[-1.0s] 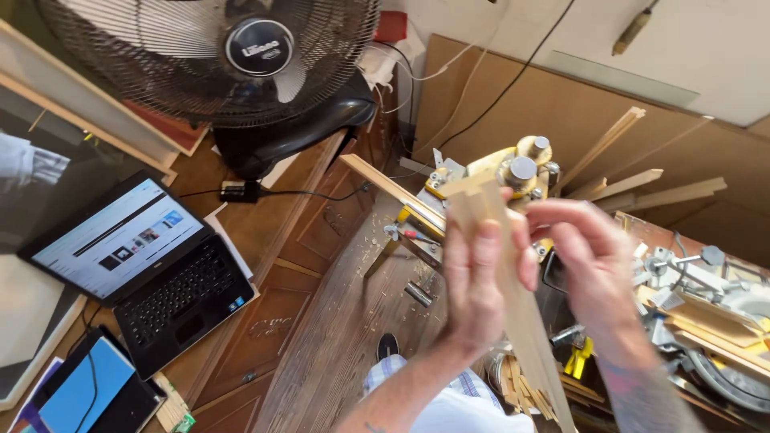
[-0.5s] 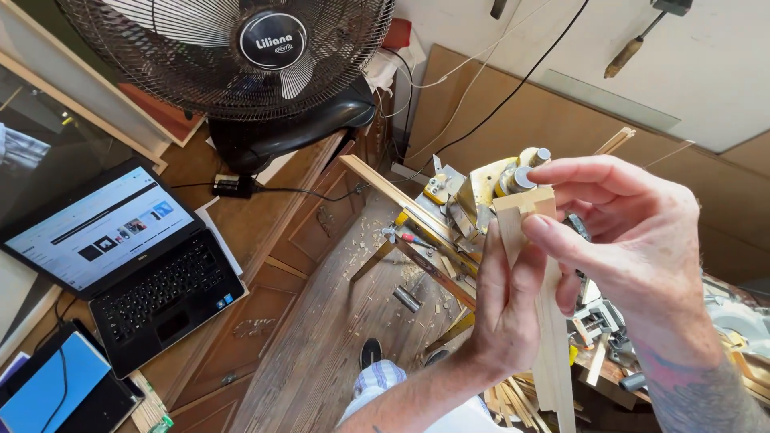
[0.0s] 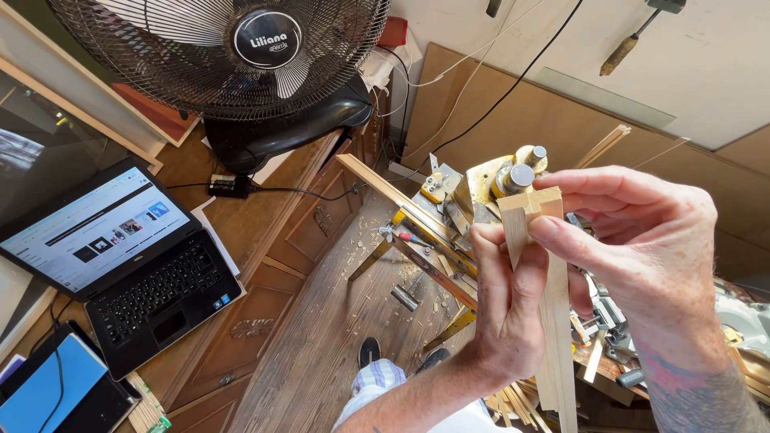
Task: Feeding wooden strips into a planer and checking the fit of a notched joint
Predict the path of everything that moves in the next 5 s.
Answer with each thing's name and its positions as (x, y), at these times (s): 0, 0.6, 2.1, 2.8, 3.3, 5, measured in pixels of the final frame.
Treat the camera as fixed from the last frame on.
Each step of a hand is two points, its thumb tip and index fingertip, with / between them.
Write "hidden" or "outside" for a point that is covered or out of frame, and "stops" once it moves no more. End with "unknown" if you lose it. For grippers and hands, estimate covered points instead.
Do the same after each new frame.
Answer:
pair of notched wooden strips: (552, 303) (558, 305) (570, 296) (571, 293) (573, 290) hidden
left hand: (540, 243)/(531, 253) (545, 244)/(533, 257) (570, 250)/(563, 235) (573, 251)/(560, 232) (575, 245)/(562, 229) unknown
right hand: (531, 224)/(535, 183) (540, 222)/(545, 183) (564, 216)/(577, 174) (565, 215)/(575, 175) (566, 212)/(576, 170) (527, 362)/(531, 375)

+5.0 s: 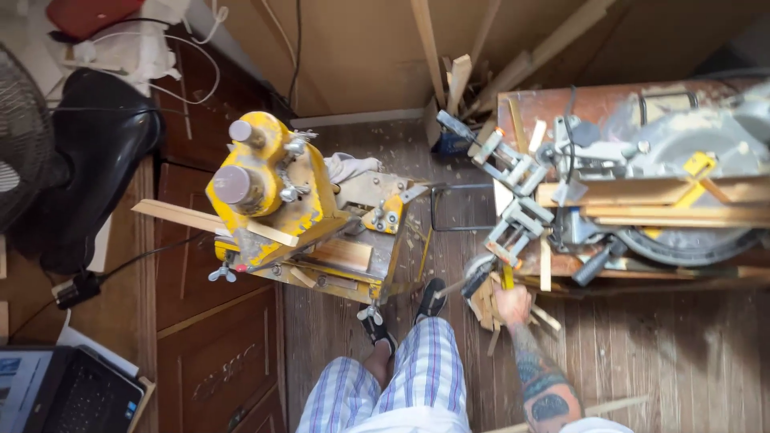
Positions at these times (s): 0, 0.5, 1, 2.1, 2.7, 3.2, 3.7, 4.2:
yellow spring clamp: (508, 277) (528, 279) (579, 286) outside outside outside outside outside

